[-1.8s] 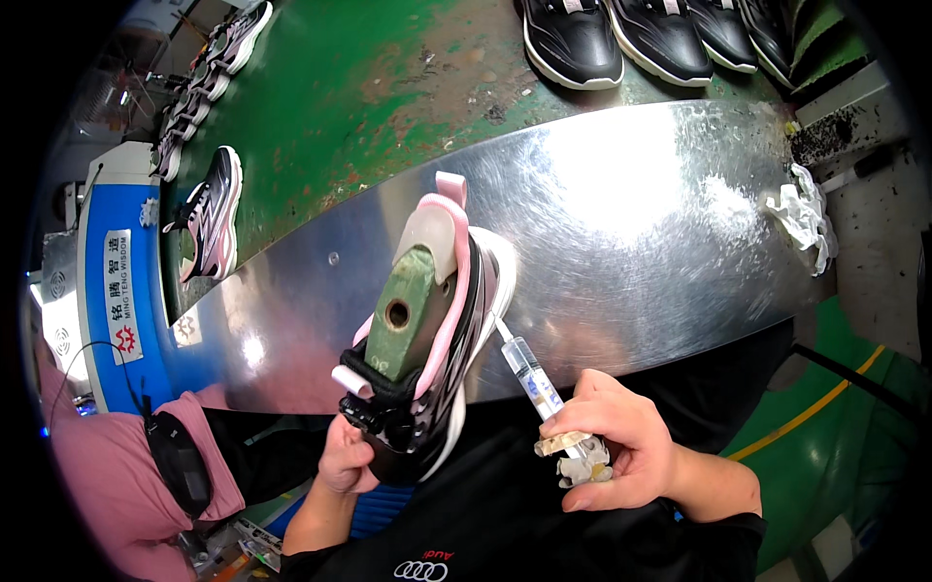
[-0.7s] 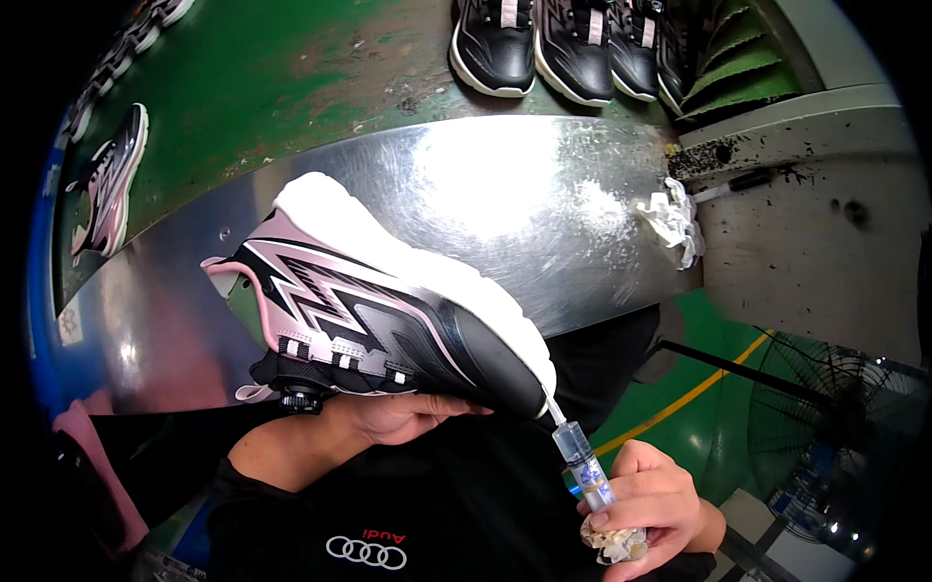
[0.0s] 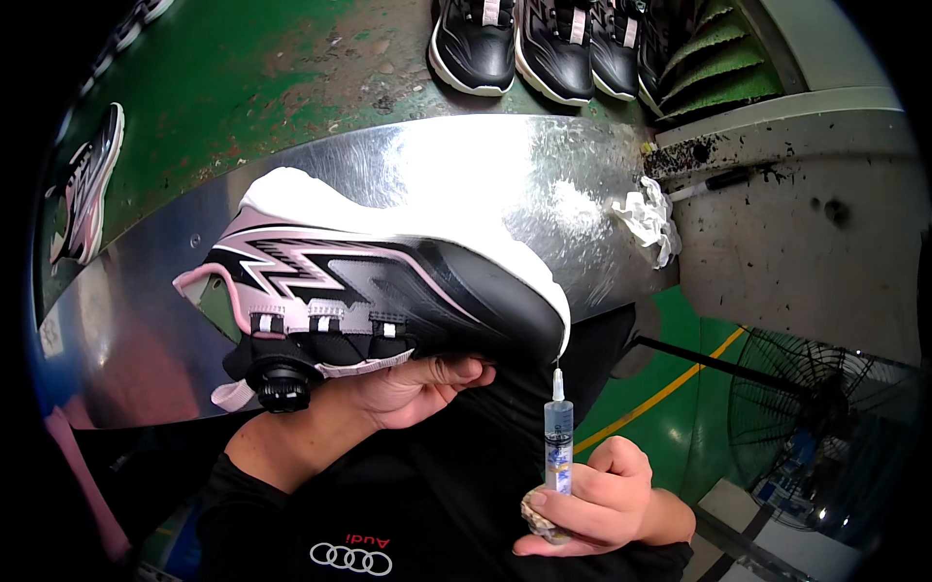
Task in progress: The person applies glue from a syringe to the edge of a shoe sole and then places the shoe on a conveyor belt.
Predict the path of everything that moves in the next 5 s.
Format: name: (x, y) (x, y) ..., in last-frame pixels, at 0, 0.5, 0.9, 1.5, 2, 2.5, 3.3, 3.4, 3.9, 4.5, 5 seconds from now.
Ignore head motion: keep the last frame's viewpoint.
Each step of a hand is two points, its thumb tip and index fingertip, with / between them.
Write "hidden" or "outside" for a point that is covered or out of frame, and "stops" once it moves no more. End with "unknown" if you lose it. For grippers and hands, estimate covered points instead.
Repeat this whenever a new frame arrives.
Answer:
glue syringe: (558, 451) (549, 424) (608, 338) (586, 261) (593, 321) (596, 456) (493, 496) (492, 500) (485, 503) (728, 291) (612, 257)
black and pink sneaker: (379, 294) (387, 268) (365, 300) (285, 271) (409, 281) (408, 303) (396, 307) (395, 309) (393, 310) (315, 260) (319, 260)
left hand: (462, 372)/(479, 330) (479, 356)/(509, 313) (412, 417)/(439, 359) (197, 360)/(183, 271) (381, 353)/(319, 211) (380, 370)/(322, 243) (382, 395)/(308, 259) (380, 393)/(305, 260) (372, 392)/(293, 266) (220, 317)/(165, 206) (258, 378)/(273, 325)
right hand: (523, 528)/(536, 501) (509, 477)/(515, 466) (539, 415)/(582, 377) (554, 290)/(585, 249) (585, 295)/(605, 256) (627, 555)/(619, 505) outside/(537, 575) outside/(535, 578) outside (654, 454)/(714, 313) (606, 324)/(607, 249)

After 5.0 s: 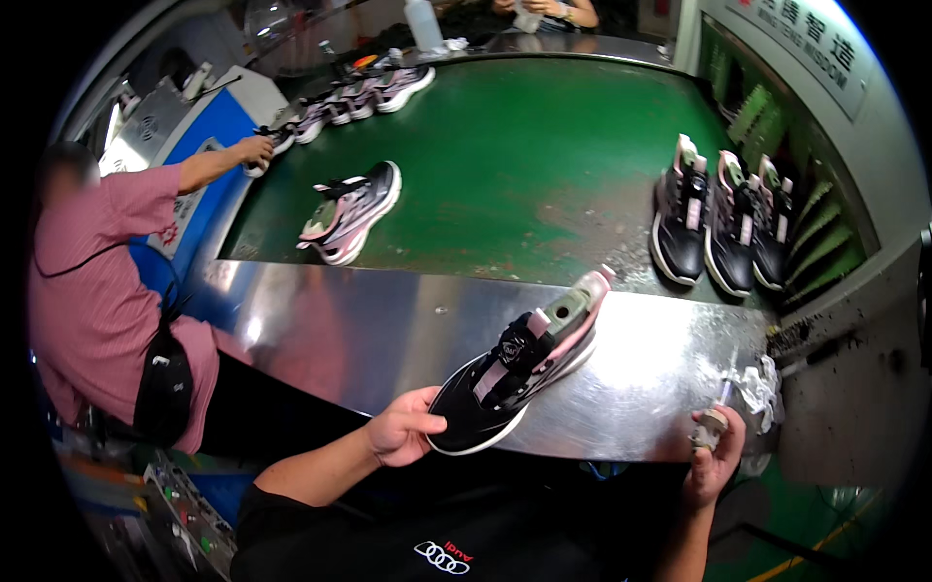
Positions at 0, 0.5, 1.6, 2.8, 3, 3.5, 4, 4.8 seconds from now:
glue syringe: (717, 410) (704, 430) (706, 417) (702, 421) (675, 416) (598, 411) (579, 401) (602, 402)
black and pink sneaker: (521, 364) (640, 211) stops
black and pink sneaker: (352, 212) (352, 212) (371, 218) (511, 352) (504, 364) (504, 386) (506, 391) (499, 359)
left hand: (444, 417)/(467, 392) (576, 299)/(587, 298) (339, 236)/(338, 220) (483, 305)/(510, 262) (482, 343)/(502, 278) (491, 398)/(510, 318) (493, 403)/(512, 323) (480, 356)/(498, 282)
right hand: (699, 457)/(717, 407) (697, 452)/(696, 434) (702, 450)/(700, 441) (721, 528)/(715, 432) (745, 515)/(696, 437) (739, 496)/(629, 435) (687, 512)/(607, 430) (678, 512)/(625, 433)

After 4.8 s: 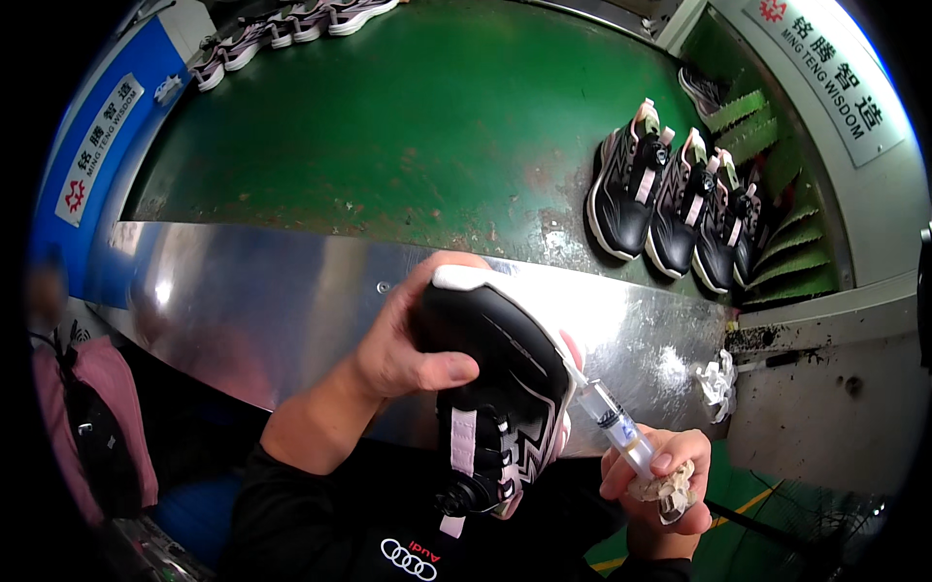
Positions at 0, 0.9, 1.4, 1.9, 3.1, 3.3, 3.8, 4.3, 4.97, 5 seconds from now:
glue syringe: (619, 428) (584, 459) (579, 488) (572, 484) (544, 465) (548, 468) (552, 505) (612, 562) (636, 551) (633, 551)
black and pink sneaker: (498, 381) (461, 358) (457, 358) (432, 358) (419, 412) (446, 408) (471, 405) (505, 424) (541, 409) (542, 408)
left hand: (469, 374)/(487, 269) (445, 277)/(481, 236) (424, 250)/(476, 243) (413, 236)/(451, 238) (321, 428)/(340, 408) (365, 492)/(371, 427) (419, 526)/(449, 460) (502, 518)/(536, 502) (575, 482)/(599, 463) (577, 481)/(602, 461)
right hand: (701, 536)/(650, 465) (643, 548)/(604, 491) (632, 566)/(597, 516) (618, 559)/(588, 514) (556, 553)/(550, 497) (556, 557)/(557, 503) outside/(565, 542) outside outside outside

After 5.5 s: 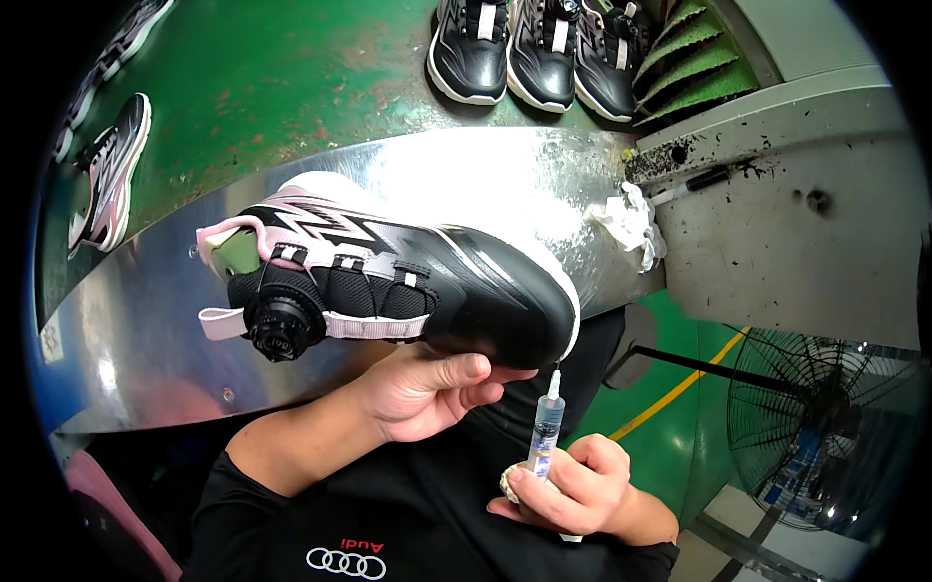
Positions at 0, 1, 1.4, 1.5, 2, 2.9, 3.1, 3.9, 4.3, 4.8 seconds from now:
glue syringe: (545, 439) (540, 265) (530, 236) (537, 238) (528, 242) (564, 281) (570, 281) (524, 291) (379, 328) (319, 323)
black and pink sneaker: (396, 274) (312, 326) (414, 29) stops
black and pink sneaker: (111, 175) (111, 175) (111, 175) (111, 175) (120, 158) (232, 250) (236, 245) (291, 274) (322, 302) (331, 318)
left hand: (475, 364)/(509, 330) (298, 463)/(328, 382) (351, 146)/(371, 142) (315, 156)/(331, 149) (115, 199)/(102, 176) (160, 195)/(166, 175) (202, 141)/(212, 151) (200, 248)/(222, 146) (238, 324)/(227, 196) (240, 350)/(224, 215)
right hand: (507, 486)/(516, 476) (492, 326)/(522, 280) (491, 298)/(522, 254) (493, 297)/(524, 257) (486, 303)/(516, 262) (526, 331)/(555, 281) (544, 330)/(566, 278) (605, 422)/(560, 316) (717, 477)/(462, 384) (645, 523)/(381, 360)

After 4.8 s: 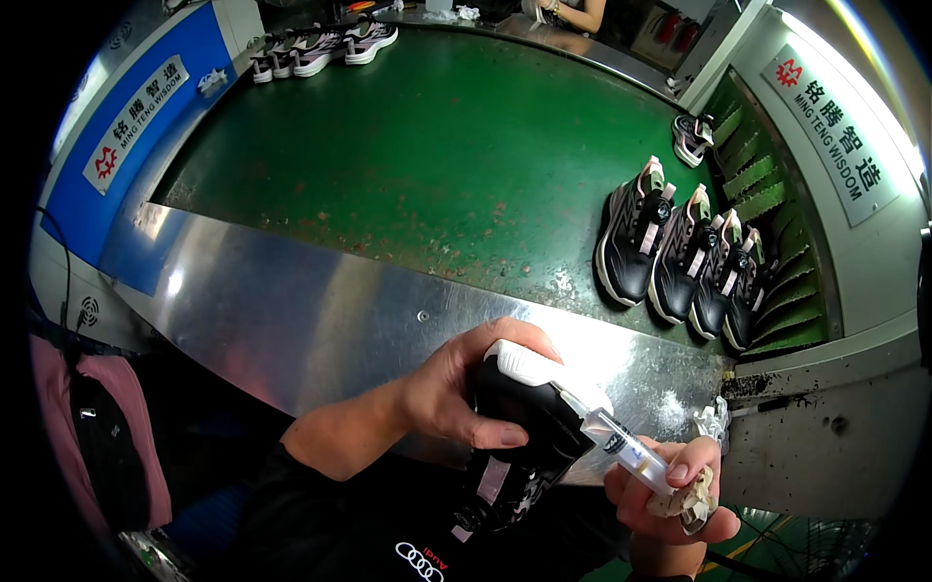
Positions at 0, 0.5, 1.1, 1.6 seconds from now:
glue syringe: (632, 453) (636, 449) (618, 448) (599, 456)
black and pink sneaker: (527, 434) (523, 420) (503, 398) (491, 379)
left hand: (515, 442)/(549, 356) (509, 424)/(538, 333) (490, 377)/(510, 287) (490, 322)/(516, 276)
right hand: (733, 527)/(669, 472) (721, 537)/(664, 480) (680, 542)/(639, 481) (646, 540)/(612, 482)

